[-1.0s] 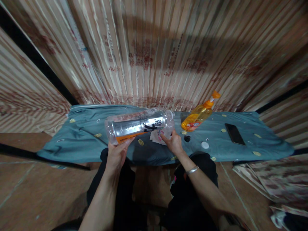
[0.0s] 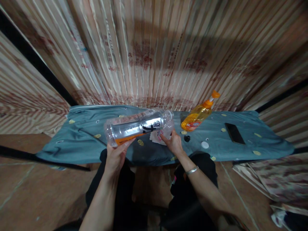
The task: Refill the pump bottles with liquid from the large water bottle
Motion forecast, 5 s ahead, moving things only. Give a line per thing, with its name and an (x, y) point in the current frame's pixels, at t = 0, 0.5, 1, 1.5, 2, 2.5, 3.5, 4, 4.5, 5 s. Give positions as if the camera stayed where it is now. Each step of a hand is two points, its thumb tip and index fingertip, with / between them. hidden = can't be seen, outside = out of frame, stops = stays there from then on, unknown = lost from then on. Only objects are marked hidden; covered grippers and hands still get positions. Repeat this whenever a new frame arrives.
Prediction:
left hand: (131, 140)/(122, 128) (126, 140)/(120, 126) (124, 139)/(114, 123) (124, 140)/(115, 124) (126, 142)/(112, 122) (126, 141)/(114, 123) (126, 139)/(119, 126) (126, 139)/(118, 124) stops

